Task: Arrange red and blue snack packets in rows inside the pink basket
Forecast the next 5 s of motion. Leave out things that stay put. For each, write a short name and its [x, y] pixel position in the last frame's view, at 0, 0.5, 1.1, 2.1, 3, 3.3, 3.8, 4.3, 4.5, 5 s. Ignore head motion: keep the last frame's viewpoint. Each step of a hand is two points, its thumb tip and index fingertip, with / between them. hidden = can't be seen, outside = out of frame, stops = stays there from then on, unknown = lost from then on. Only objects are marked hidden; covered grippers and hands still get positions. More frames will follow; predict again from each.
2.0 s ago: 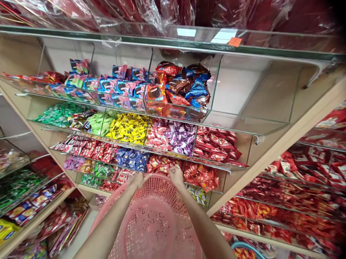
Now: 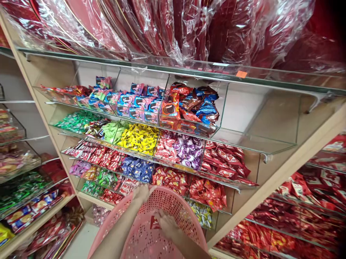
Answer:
pink perforated plastic basket: [149, 234] [150, 230] [151, 236] [151, 230] [150, 236] [152, 241] stops
small red snack packet: [155, 222] [155, 220] [155, 220] [155, 220] [153, 218] [152, 220] [150, 216] [152, 218] stops
small red snack packet: hidden hidden [164, 176] [156, 235] [154, 229] [153, 233] [148, 228] [151, 230] stops
right hand: [160, 228]/[154, 215] [164, 177]/[164, 175] [164, 176]/[163, 174] [154, 229]/[151, 221] [159, 235]/[155, 220] [159, 232]/[155, 226] [153, 232]/[151, 221] [179, 184]/[179, 180] [182, 181]/[182, 176] [179, 182]/[183, 174]

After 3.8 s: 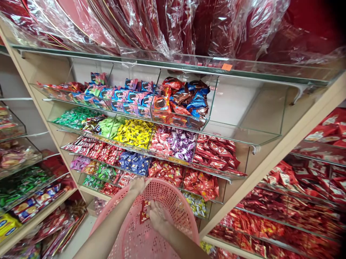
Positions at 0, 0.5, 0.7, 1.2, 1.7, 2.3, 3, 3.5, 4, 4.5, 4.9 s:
pink perforated plastic basket: [145, 225] [147, 225] [147, 224] [147, 225] [147, 224] [146, 223] [146, 228] [146, 228] [142, 232] stops
left hand: [151, 178]/[145, 181] [151, 178]/[145, 180] [151, 178]/[145, 180] [151, 178]/[145, 180] [151, 178]/[145, 180] [151, 178]/[145, 180] [151, 178]/[145, 180] [147, 182]/[143, 181] [146, 195]/[146, 199] [141, 194]/[140, 200] [141, 196]/[140, 204]
right hand: [149, 219]/[147, 209] [173, 176]/[174, 172] [176, 174]/[177, 169] [173, 174]/[178, 167] [177, 174]/[177, 170] [175, 172]/[177, 169] [152, 210]/[149, 197] [152, 207]/[154, 192] [149, 207]/[149, 192] [148, 203]/[147, 210] [150, 202]/[149, 211]

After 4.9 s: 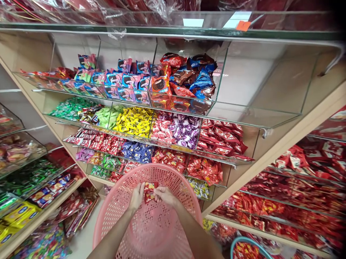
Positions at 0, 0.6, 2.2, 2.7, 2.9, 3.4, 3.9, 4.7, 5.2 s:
left hand: [145, 183]/[145, 190] [148, 184]/[148, 190] [148, 197]/[145, 205] [148, 201]/[146, 202] [147, 194]/[146, 196] [147, 189]/[145, 190] stops
right hand: [154, 189]/[154, 196] [164, 179]/[163, 186] unknown

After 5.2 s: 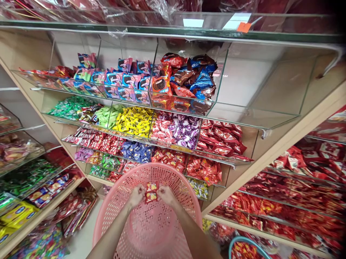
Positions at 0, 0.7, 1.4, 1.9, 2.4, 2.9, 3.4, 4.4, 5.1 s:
pink perforated plastic basket: [148, 215] [148, 215] [148, 215] [149, 216] [153, 220] [151, 211] [146, 208] [145, 204] [145, 209]
small red snack packet: [151, 191] [152, 191] [152, 191] [153, 192] [155, 199] [149, 200] [147, 198] stops
small red snack packet: [151, 197] [151, 197] [151, 198] [152, 199] [153, 207] [148, 207] [145, 205] stops
small red snack packet: [151, 186] [152, 186] [152, 186] [153, 186] [155, 192] [151, 192] [148, 191] stops
small red snack packet: hidden hidden hidden hidden hidden hidden hidden [174, 158] [159, 174]
left hand: [146, 188]/[144, 192] [147, 187]/[145, 191] [143, 186]/[142, 189] [134, 172]/[131, 170] [136, 178]/[132, 176] [152, 166]/[144, 171] [153, 166]/[147, 164] stops
right hand: [156, 191]/[158, 195] [157, 190]/[158, 194] [157, 195]/[159, 199] [161, 186]/[163, 192] [197, 231]/[201, 219] unknown

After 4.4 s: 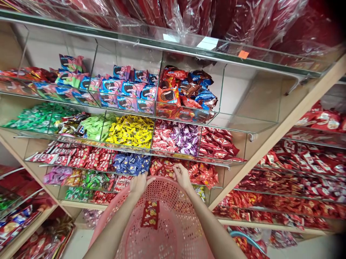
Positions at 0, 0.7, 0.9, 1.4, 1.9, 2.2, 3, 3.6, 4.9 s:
pink perforated plastic basket: [151, 224] [152, 230] [151, 232] [151, 233] [152, 233] [153, 234] [152, 234] [153, 229] [153, 216]
small red snack packet: [151, 214] [151, 214] [151, 214] [151, 214] [151, 214] [150, 214] [150, 226] [149, 228] [153, 208]
small red snack packet: [150, 222] [150, 222] [150, 222] [150, 222] [150, 222] [149, 225] [149, 231] [148, 233] [153, 215]
small red snack packet: [176, 167] [164, 187] [162, 208] [164, 208] [162, 207] [168, 208] [165, 215] hidden [169, 219]
right hand: [173, 167]/[172, 169] [170, 189]/[170, 188] [170, 192]/[169, 192] [166, 216]/[162, 204] [166, 210]/[161, 203] [149, 224]/[148, 211] [164, 226]/[163, 214] [154, 236]/[152, 214] [166, 167]/[169, 159]

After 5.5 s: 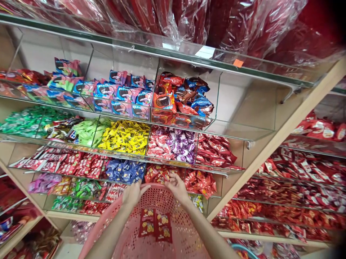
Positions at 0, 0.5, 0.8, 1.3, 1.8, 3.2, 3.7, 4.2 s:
pink perforated plastic basket: [147, 232] [145, 236] [145, 240] [144, 247] [144, 251] [145, 254] [145, 252] [146, 247]
small red snack packet: [172, 180] [164, 200] [160, 207] [161, 209] [160, 215] [158, 212] stops
right hand: [166, 181]/[168, 175] [164, 205]/[164, 198] [158, 217]/[159, 209] [161, 207]/[160, 209] [162, 209]/[164, 210] [163, 212]/[164, 204] [157, 224]/[160, 234] [161, 201]/[162, 206]

